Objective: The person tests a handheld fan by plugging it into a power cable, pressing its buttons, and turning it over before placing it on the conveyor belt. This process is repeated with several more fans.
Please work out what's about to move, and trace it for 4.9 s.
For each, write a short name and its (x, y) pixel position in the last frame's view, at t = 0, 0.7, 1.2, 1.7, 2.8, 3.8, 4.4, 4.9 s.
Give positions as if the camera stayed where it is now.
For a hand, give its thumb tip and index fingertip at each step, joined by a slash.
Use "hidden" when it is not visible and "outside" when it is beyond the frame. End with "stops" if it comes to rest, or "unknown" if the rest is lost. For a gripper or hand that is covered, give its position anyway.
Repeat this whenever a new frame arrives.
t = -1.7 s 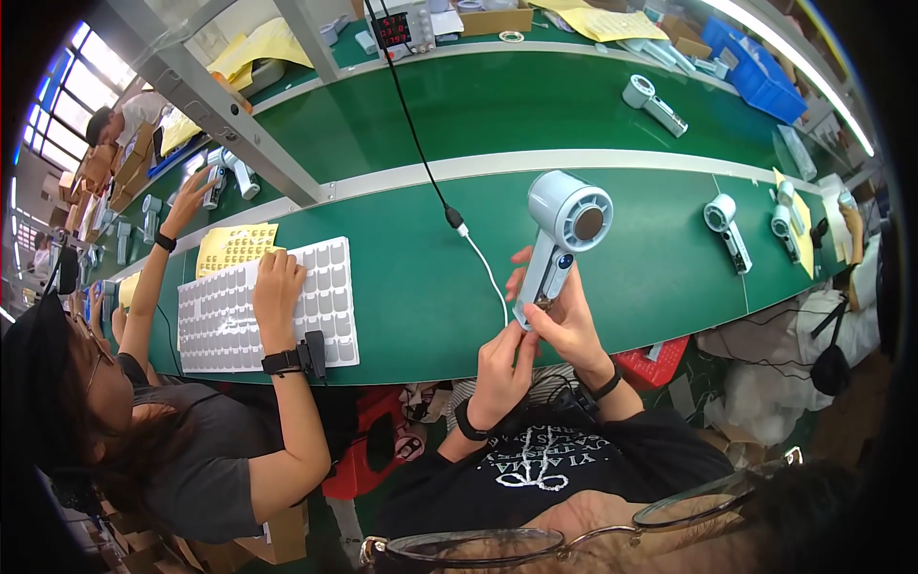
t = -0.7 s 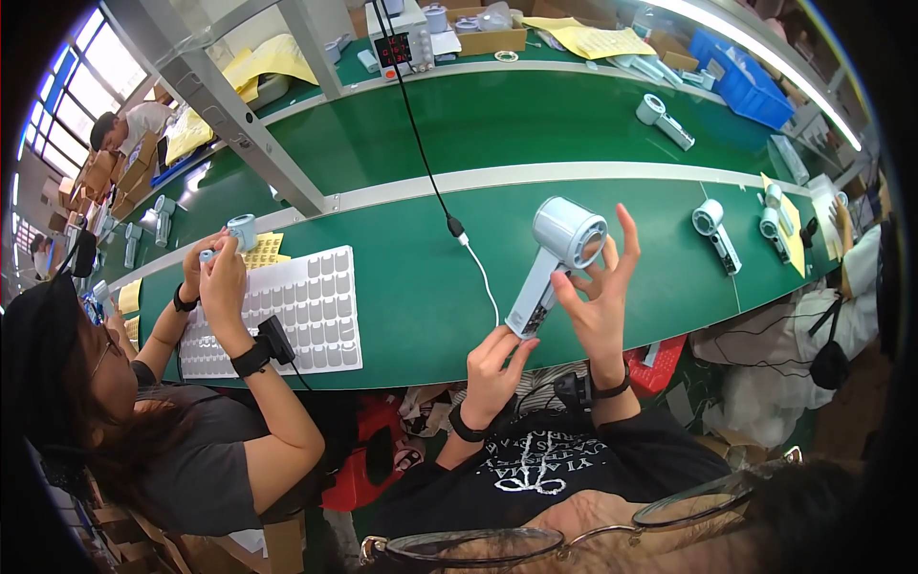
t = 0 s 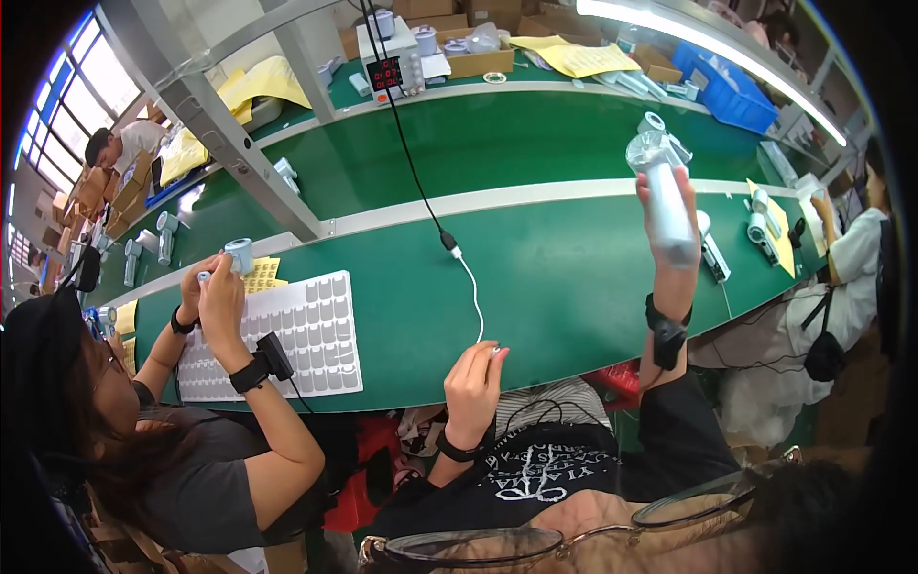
light blue handheld fan: (663, 194) (515, 108) (623, 109) stops
light blue handheld fan: (287, 175) (287, 175) (287, 175) (287, 175) (550, 253) (546, 268) (540, 285) (563, 291)
left hand: (504, 352)/(497, 351) (469, 350)/(473, 359) (469, 347)/(474, 358) (462, 352)/(469, 362) (543, 330)/(545, 331) (539, 362)/(538, 351) (536, 372)/(535, 356) (543, 361)/(538, 352)
right hand: (674, 169)/(689, 144) (555, 114)/(570, 109) (552, 117)/(571, 87) (342, 187)/(361, 163) (554, 271)/(530, 273) (523, 320)/(534, 272) (517, 352)/(543, 276) (549, 302)/(604, 242)

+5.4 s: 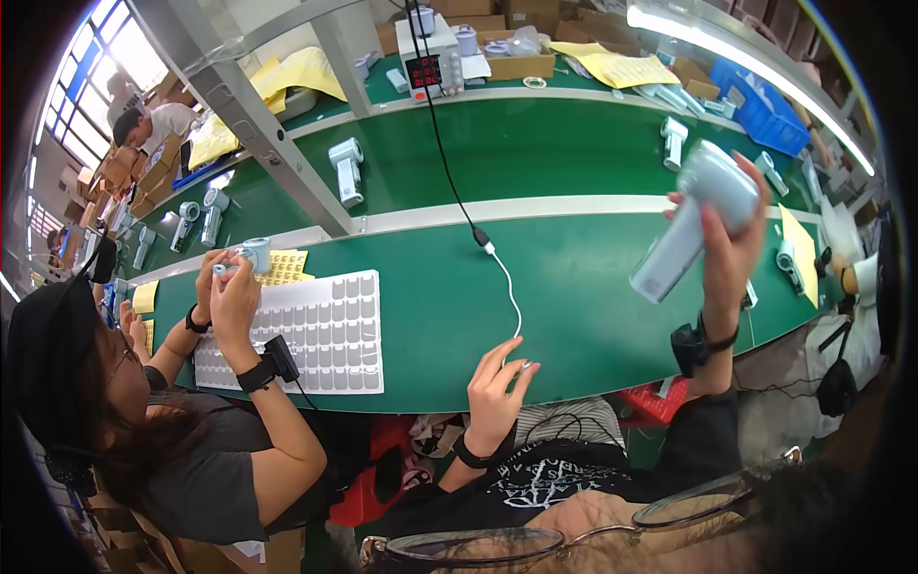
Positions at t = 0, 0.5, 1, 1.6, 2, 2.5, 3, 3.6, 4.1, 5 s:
light blue handheld fan: (696, 218) (708, 150) stops
light blue handheld fan: (346, 169) (346, 169) (346, 169) (475, 173) (589, 283) (585, 293) (583, 290) (575, 297) (586, 300) (585, 124)
white power cable: (511, 293) (509, 294) (491, 309) (485, 310) (496, 310) (505, 309) (504, 308) (502, 304) (503, 300) (498, 295)
left hand: (530, 366)/(525, 363) (488, 358)/(495, 357) (449, 359)/(464, 358) (482, 365)/(496, 366) (556, 354)/(558, 353) (558, 350)/(557, 353) (558, 362)/(553, 363) (550, 366)/(546, 352) (553, 363)/(545, 353) (514, 356)/(510, 354)
right hand: (698, 210)/(736, 161) (563, 131)/(561, 97) (387, 179)/(411, 149) (520, 205)/(512, 171) (584, 275)/(564, 250) (553, 309)/(552, 279) (545, 328)/(561, 277) (538, 344)/(558, 284) (568, 305)/(620, 245) (588, 147)/(579, 106)

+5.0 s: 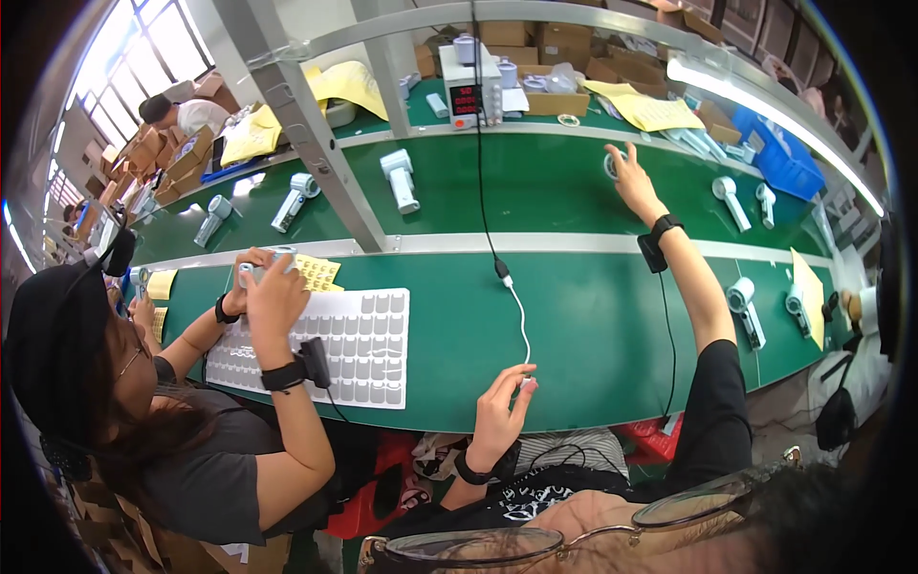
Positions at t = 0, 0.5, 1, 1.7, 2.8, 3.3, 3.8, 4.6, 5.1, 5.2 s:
light blue handheld fan: (612, 166) (720, 192) stops
light blue handheld fan: (399, 179) (399, 179) (483, 187) (618, 299) (606, 312) (600, 315) (716, 339) (636, 191) stops
light blue handheld fan: hidden hidden hidden hidden hidden (369, 182) (369, 182) (369, 182) (380, 166) (391, 162)
white power cable: (522, 324) (521, 326) (516, 329) (544, 330) (536, 338) (536, 333) (530, 347) (520, 337) (504, 339) (504, 336)
left hand: (533, 383)/(529, 381) (508, 373)/(512, 372) (500, 373)/(509, 376) (587, 368)/(587, 371) (572, 390)/(570, 389) (574, 390)/(576, 384) (578, 398)/(579, 394) (519, 384)/(516, 379) (483, 373)/(483, 370) (483, 372)/(484, 369)
right hand: (611, 187)/(606, 148) (419, 194)/(440, 176) (512, 221)/(508, 189) (607, 316)/(584, 300) (569, 362)/(594, 309) (588, 348)/(651, 280) (730, 339)/(744, 282) (565, 162)/(575, 129) (396, 220)/(384, 198) (408, 214)/(397, 195)

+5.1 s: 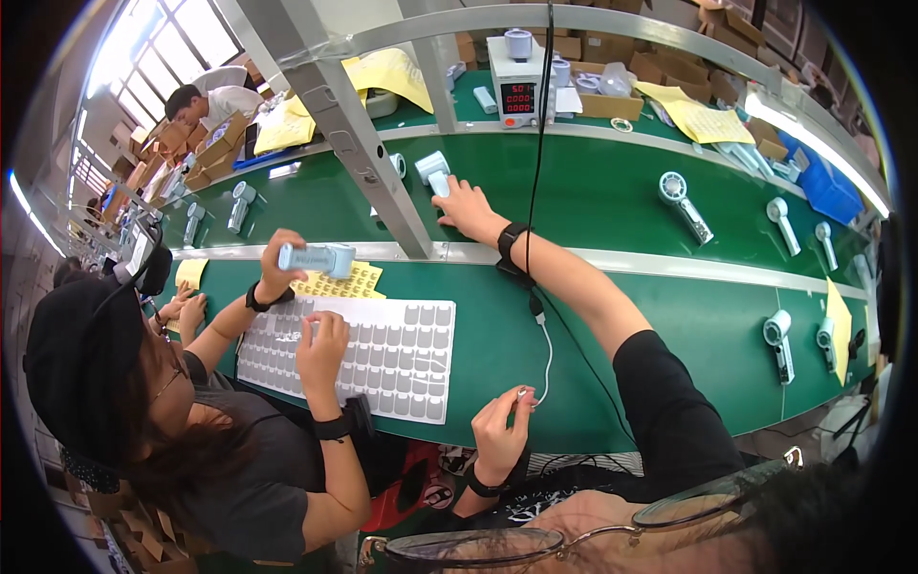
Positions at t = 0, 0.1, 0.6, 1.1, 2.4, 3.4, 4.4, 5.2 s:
light blue handheld fan: (436, 177) (447, 173) (652, 256) (692, 364) (675, 360) (682, 364) (684, 210) (684, 210)
light blue handheld fan: (396, 166) (396, 166) (396, 166) (396, 166) (396, 166) (396, 166) (396, 166) (627, 278)
white power cable: (549, 359) (550, 356) (572, 361) (601, 369) (587, 368) (584, 363) (580, 354) (588, 364)
left hand: (525, 392)/(525, 389) (526, 391)/(526, 388) (570, 407)/(572, 403) (632, 416)/(633, 421) (624, 421)/(628, 422) (616, 414)/(614, 413) (576, 402)/(575, 397) (618, 413)/(622, 414)
right hand: (441, 219)/(429, 196) (453, 214)/(443, 193) (642, 266)/(613, 233) (668, 368)/(643, 318) (629, 395)/(645, 327) (672, 352)/(729, 311) (524, 190)/(548, 183) (646, 319)/(647, 273)

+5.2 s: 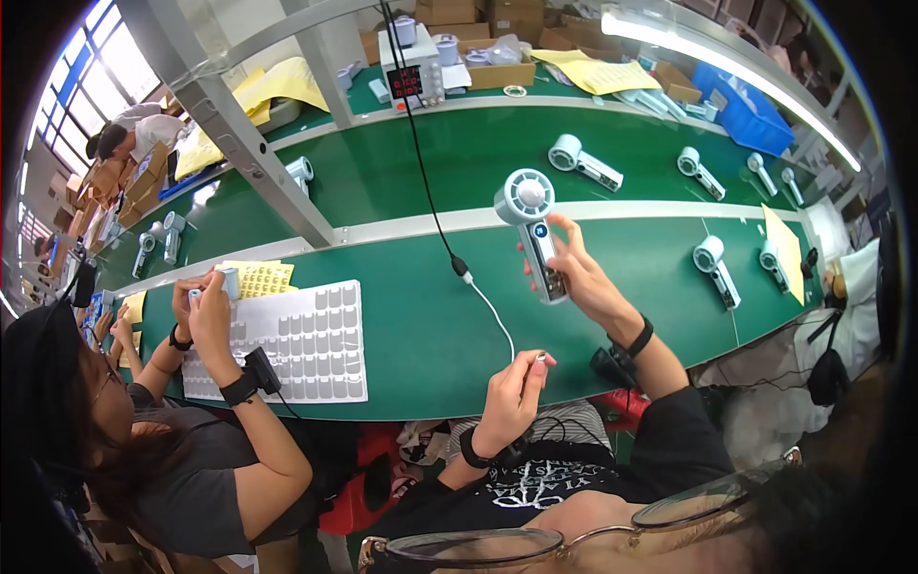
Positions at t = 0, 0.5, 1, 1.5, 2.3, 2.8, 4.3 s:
light blue handheld fan: (534, 231) (555, 274) (561, 282) (572, 287) (571, 295) (655, 241) (622, 167)
light blue handheld fan: (298, 174) (298, 174) (298, 174) (298, 174) (298, 174) (298, 174) (492, 184)
left hand: (538, 361)/(545, 362) (546, 352)/(549, 357) (537, 359)/(539, 372) (548, 372)/(548, 373) (545, 373)/(546, 375) (538, 373)/(536, 373) (510, 367)/(513, 366)
right hand: (547, 260)/(543, 217) (545, 303)/(557, 259) (531, 328)/(577, 269) (540, 336)/(607, 264) (552, 327)/(623, 257) (656, 224)/(696, 185) (500, 220)/(497, 185)

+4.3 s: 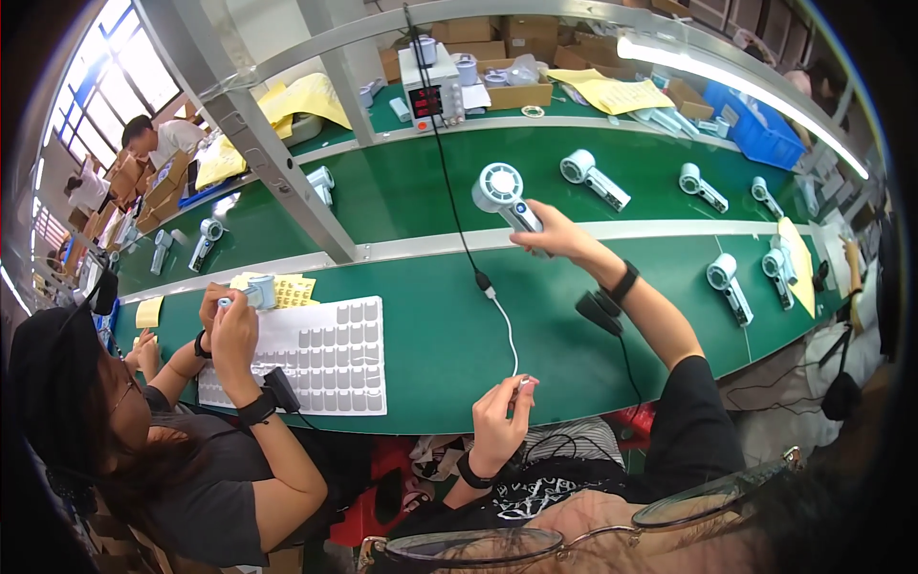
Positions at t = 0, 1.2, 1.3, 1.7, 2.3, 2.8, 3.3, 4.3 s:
light blue handheld fan: (512, 205) (572, 300) (571, 301) (573, 305) (570, 310) (567, 308) (572, 308) (597, 242)
left hand: (526, 383)/(529, 382) (557, 373)/(559, 383) (556, 375)/(557, 386) (562, 384)/(564, 384) (561, 387)/(564, 384) (559, 386)/(560, 384) (558, 378)/(559, 375) (536, 382)/(534, 376)
right hand: (518, 240)/(515, 206) (547, 344)/(556, 306) (546, 348)/(554, 307) (548, 352)/(556, 307) (562, 348)/(556, 305) (566, 341)/(557, 299) (576, 300)/(604, 248) (590, 237)/(643, 200)

